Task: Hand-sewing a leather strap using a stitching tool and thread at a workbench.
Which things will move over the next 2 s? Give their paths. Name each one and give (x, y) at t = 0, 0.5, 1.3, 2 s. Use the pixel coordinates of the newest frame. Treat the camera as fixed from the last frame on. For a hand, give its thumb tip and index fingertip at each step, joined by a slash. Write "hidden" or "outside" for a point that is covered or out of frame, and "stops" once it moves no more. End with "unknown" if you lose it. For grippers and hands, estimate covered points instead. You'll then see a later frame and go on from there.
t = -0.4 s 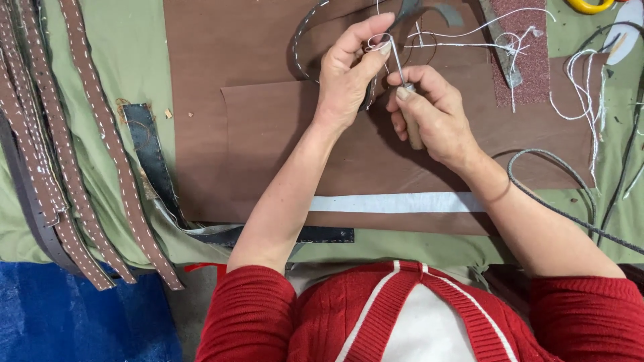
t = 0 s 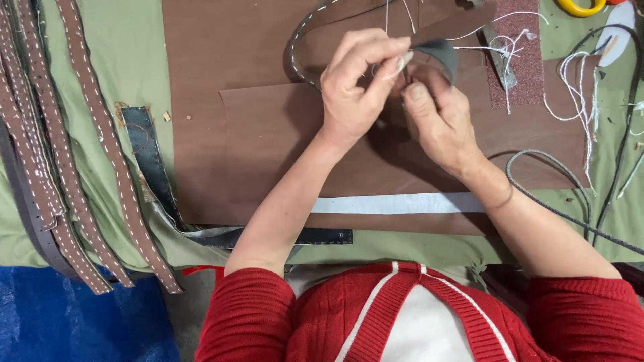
brown leather strap being stitched: (387, 96) (453, 81) (416, 104) (425, 100)
white sewing thread: (394, 68) (433, 126) (386, 45) (382, 46)
left hand: (398, 55)/(402, 44) (442, 93)/(462, 100) (339, 63)/(347, 30) (447, 127)/(452, 93)
right hand: (413, 91)/(405, 77) (488, 54)/(429, 50) (487, 66)/(432, 53) (480, 79)/(435, 54)

